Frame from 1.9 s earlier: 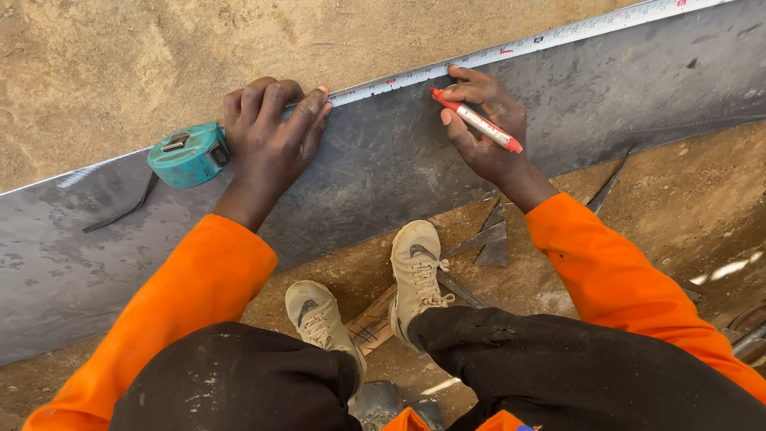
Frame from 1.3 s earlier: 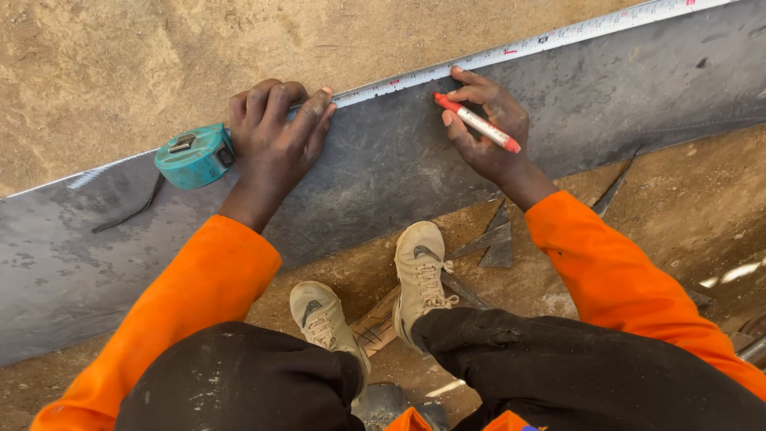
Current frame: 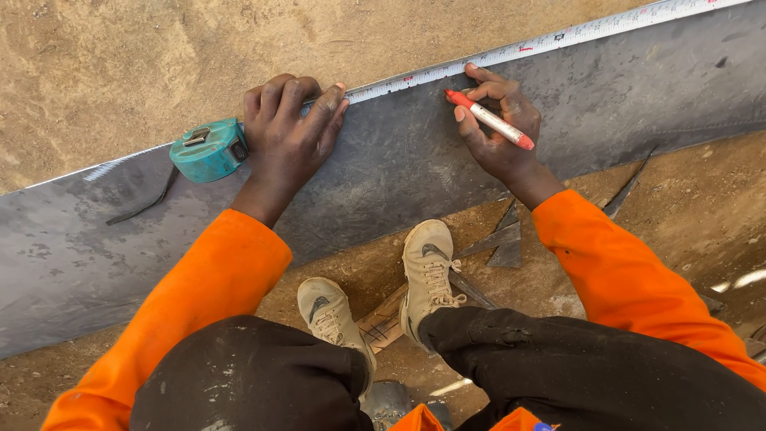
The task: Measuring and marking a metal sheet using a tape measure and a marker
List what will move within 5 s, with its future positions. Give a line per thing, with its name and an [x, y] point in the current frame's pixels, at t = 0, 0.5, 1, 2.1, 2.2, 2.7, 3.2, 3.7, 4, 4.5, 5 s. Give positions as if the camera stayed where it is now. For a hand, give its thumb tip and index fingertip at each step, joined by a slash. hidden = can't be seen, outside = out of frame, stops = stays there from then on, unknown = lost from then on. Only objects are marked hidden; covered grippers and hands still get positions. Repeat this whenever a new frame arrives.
right hand: [458, 108]/[472, 97] [460, 107]/[475, 90] [467, 104]/[465, 89] [464, 106]/[457, 92] stops

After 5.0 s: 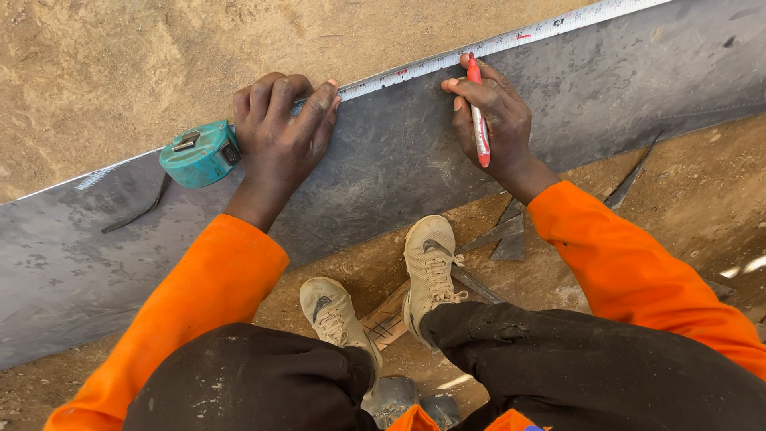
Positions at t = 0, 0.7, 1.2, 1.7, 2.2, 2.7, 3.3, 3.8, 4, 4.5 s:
red and white marker: [479, 113] [479, 112] [479, 111] [479, 113] [479, 113] [480, 111] [472, 117] [472, 127] [501, 110] [510, 100]
right hand: [460, 98]/[452, 87] [461, 99]/[452, 87] [460, 98]/[451, 87] [462, 98]/[453, 87] [461, 97]/[453, 87] [463, 95]/[452, 89] [454, 105]/[446, 93] [455, 112]/[447, 91] [467, 103]/[466, 73] [481, 88]/[474, 72]

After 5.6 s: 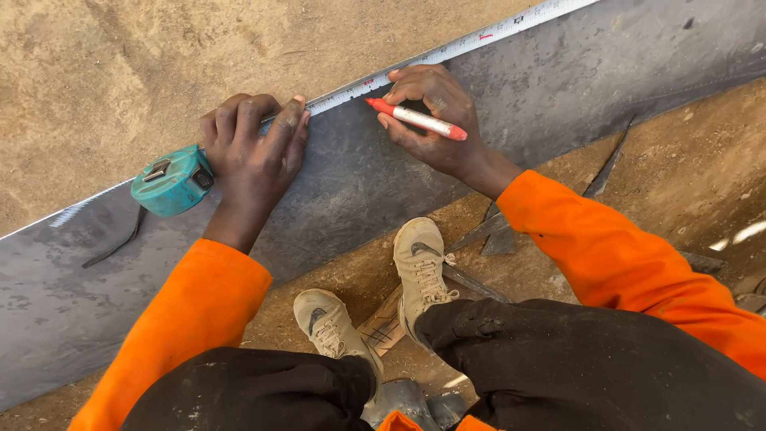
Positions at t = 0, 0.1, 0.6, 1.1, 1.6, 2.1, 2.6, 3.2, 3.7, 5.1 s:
red and white marker: [418, 120] [416, 120] [402, 125] [404, 124] [405, 124] [406, 124] [407, 125] [447, 111] stops
right hand: [380, 113]/[394, 103] [378, 114]/[391, 103] [367, 117]/[379, 105] [368, 115]/[380, 105] [372, 116]/[384, 106] [371, 117]/[385, 108] [372, 117]/[385, 110] [409, 102]/[422, 92] stops

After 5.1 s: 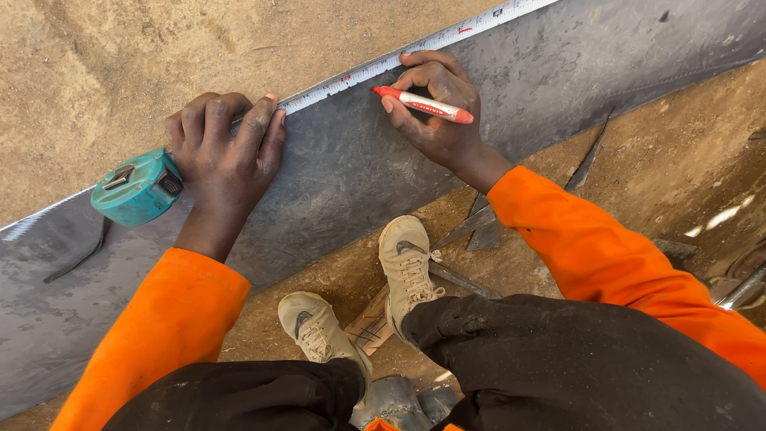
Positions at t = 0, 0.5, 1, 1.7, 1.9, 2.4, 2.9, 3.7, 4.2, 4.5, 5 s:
teal tape measure: [136, 188] [138, 188] [136, 188] [137, 188] [137, 187] [136, 188] [136, 187] [136, 187] [136, 186] [137, 187] [131, 170]
red and white marker: [424, 104] [425, 106] [422, 106] [421, 107] [421, 106] [406, 103] [399, 108] [402, 108] [400, 106] [429, 129] [433, 170]
long gray metal sheet: [334, 174] [335, 174] [334, 173] [336, 173] [336, 172] [335, 172] [336, 169] [336, 169] [336, 169] [339, 167] [352, 160]
right hand: [386, 98]/[401, 90] [386, 96]/[401, 93] [386, 98]/[398, 92] [386, 99]/[395, 93] [385, 99]/[394, 93] [369, 99]/[381, 91] [364, 97]/[377, 92] [365, 98]/[376, 92] [365, 97]/[377, 90] [392, 121]/[400, 115] [397, 187]/[423, 140]

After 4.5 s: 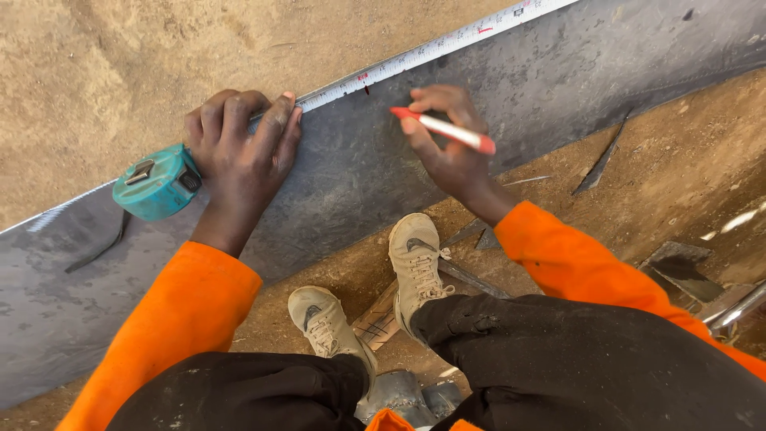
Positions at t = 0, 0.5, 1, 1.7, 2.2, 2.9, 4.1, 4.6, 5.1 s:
teal tape measure: [157, 183] [152, 166] [170, 183] [188, 159] [262, 242] [270, 257] [281, 276] stops
red and white marker: [444, 129] [445, 169] [437, 175] [445, 183] [529, 181] [600, 143] [611, 139] [607, 141] [523, 203]
long gray metal sheet: [353, 166] [354, 177] [336, 177] [349, 123] [332, 98] [317, 135] stops
left hand: [298, 102]/[289, 98] [300, 104]/[295, 88] [306, 113]/[287, 100] [296, 111]/[275, 119] [340, 195]/[322, 205] [349, 205]/[327, 214] [354, 224]/[339, 228] [356, 223]/[343, 227] [358, 226]/[342, 236]
right hand: [407, 121]/[415, 115] [409, 185]/[436, 138] [409, 193]/[432, 147] [420, 196]/[434, 158] [512, 172]/[521, 157] [581, 127]/[606, 121] [597, 136]/[627, 117] [595, 138]/[628, 119] [519, 190]/[528, 163]

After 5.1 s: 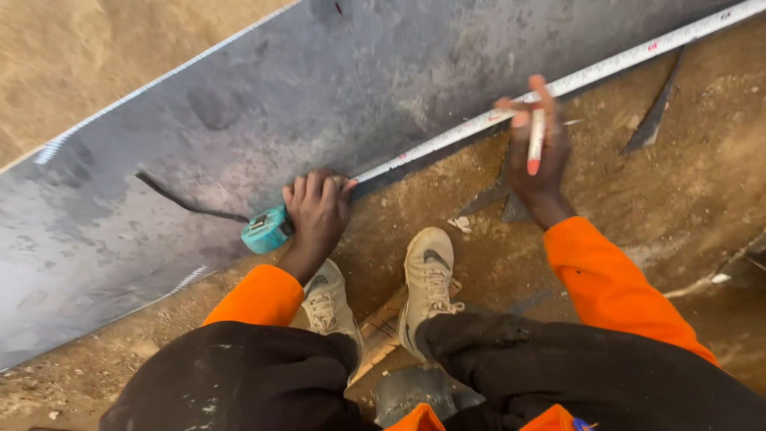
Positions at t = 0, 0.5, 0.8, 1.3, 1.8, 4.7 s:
teal tape measure: [267, 230] [268, 233] [275, 238] [280, 238] [284, 238] [299, 230]
red and white marker: [536, 134] [449, 185] [440, 199] [441, 199] [444, 194] hidden
left hand: [354, 179]/[338, 191] [356, 182]/[341, 190] [359, 188]/[344, 197] [363, 194]/[347, 198] [363, 190]/[354, 185] [377, 179]/[370, 182]
right hand: [529, 115]/[541, 83] [426, 172]/[437, 165] [418, 183]/[429, 180] [417, 184]/[430, 181] [421, 180]/[433, 176] [725, 8]/[758, 16]

